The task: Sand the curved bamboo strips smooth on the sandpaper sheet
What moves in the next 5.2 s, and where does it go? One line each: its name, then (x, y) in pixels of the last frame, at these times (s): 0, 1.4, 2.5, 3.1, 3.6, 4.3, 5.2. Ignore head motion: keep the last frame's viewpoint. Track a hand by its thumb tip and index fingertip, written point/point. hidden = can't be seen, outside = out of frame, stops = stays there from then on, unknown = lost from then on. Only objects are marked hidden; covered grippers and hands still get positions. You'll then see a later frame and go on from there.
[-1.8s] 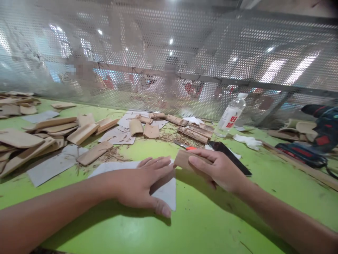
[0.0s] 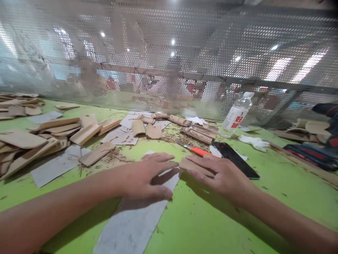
curved bamboo strip: (196, 168) (184, 178) (188, 175) (194, 163) (184, 192) (185, 199) (195, 170)
left hand: (174, 188)/(174, 162) (173, 205)/(173, 166) (174, 205)/(171, 165) unknown
right hand: (189, 171)/(183, 159) (180, 181)/(175, 164) (185, 184)/(180, 167) (191, 169)/(187, 154) (182, 192)/(175, 171) (183, 199)/(175, 177) (187, 176)/(182, 158)

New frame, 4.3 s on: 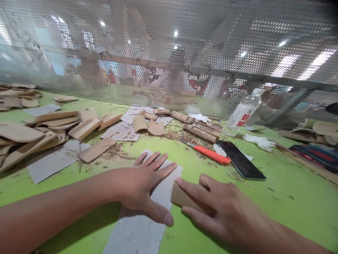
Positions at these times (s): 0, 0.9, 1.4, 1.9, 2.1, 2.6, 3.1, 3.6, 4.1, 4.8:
curved bamboo strip: (189, 199) (201, 169) (198, 182) (197, 180) (196, 181) (191, 185) (191, 186) (190, 187) (191, 182) (192, 178)
left hand: (174, 229)/(174, 164) (179, 225)/(173, 162) (178, 224)/(173, 164) (178, 225)/(173, 162) (179, 225)/(173, 162) (177, 225)/(172, 162) (178, 223)/(173, 161) (177, 226)/(173, 162) (177, 227)/(173, 162) (177, 230)/(172, 163)
right hand: (188, 199)/(178, 176) (193, 175)/(187, 156) (196, 177)/(195, 189) (192, 185)/(193, 193) (190, 185)/(179, 179) (188, 193)/(176, 173) (187, 195)/(176, 173) (186, 199)/(173, 175) stops

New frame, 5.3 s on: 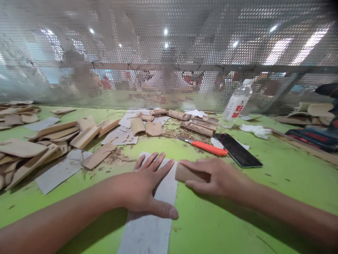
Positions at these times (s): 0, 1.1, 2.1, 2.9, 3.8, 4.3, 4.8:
curved bamboo strip: (191, 175) (195, 166) (192, 171) (192, 171) (192, 165) (196, 160) (197, 158)
left hand: (180, 223)/(170, 161) (181, 223)/(171, 161) (181, 226)/(171, 162) (181, 225)/(171, 163) (180, 224)/(171, 162) (178, 225)/(171, 163) (160, 166)/(155, 158)
right hand: (187, 193)/(175, 170) (191, 169)/(190, 166) (187, 174)/(196, 184) (184, 184)/(183, 187) (184, 177)/(186, 183) (189, 167)/(195, 176) (195, 156)/(192, 163)

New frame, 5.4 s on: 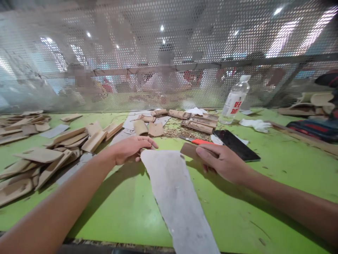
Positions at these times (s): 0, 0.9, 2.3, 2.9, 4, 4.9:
curved bamboo strip: (195, 152) (196, 151) (197, 148) (196, 149) (196, 155) (200, 142)
long pale gray sandpaper sheet: (177, 198) (187, 206) (155, 188) (150, 194) (179, 192) (181, 186)
left hand: (155, 147)/(157, 150) (161, 166)/(167, 171) (164, 142)/(157, 150) (160, 131)/(154, 149) (161, 153)/(162, 154) (184, 186)/(197, 176)
right hand: (195, 149)/(199, 163) (195, 147)/(194, 154) (196, 144)/(193, 152) (196, 145)/(194, 154) (193, 143)/(201, 164) (197, 141)/(202, 154)

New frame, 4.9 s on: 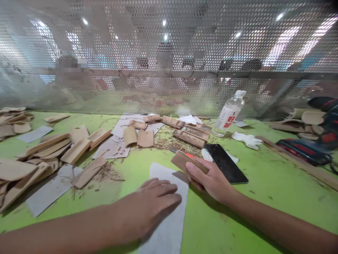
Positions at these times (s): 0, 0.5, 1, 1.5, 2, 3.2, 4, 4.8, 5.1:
curved bamboo strip: (188, 164) (187, 166) (186, 174) (180, 189) (180, 184) (180, 205) (181, 212) (184, 206) (182, 193)
long pale gray sandpaper sheet: (164, 215) (151, 210) (138, 196) (137, 193) (137, 196) (136, 183) stops
left hand: (167, 215)/(183, 203) (174, 202)/(170, 179) (168, 204)/(168, 169) (168, 213)/(169, 168) (167, 214)/(168, 170) (167, 210)/(173, 170) (166, 214)/(171, 170) (166, 216)/(176, 180) (167, 215)/(176, 175)
right hand: (185, 164)/(190, 177) (183, 166)/(180, 165) (180, 174)/(188, 184) (175, 184)/(187, 195) (174, 185)/(173, 189) (179, 198)/(183, 206) (179, 204)/(183, 212) (181, 209)/(189, 218) (179, 197)/(183, 202)

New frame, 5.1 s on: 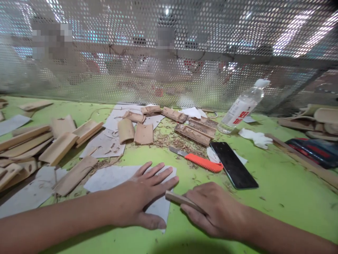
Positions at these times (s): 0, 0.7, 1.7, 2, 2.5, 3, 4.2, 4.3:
curved bamboo strip: (185, 202) (188, 198) (185, 220) (183, 218) (184, 198) (195, 175) (186, 191) (186, 190)
left hand: (170, 234)/(178, 180) (166, 237)/(179, 187) (167, 235)/(171, 173) stops
right hand: (183, 209)/(186, 212) (184, 209)/(193, 217) (184, 211)/(174, 199) (184, 212)/(167, 191) (183, 212)/(168, 189) (194, 167)/(192, 182) (188, 186)/(183, 186) (188, 186)/(183, 186)

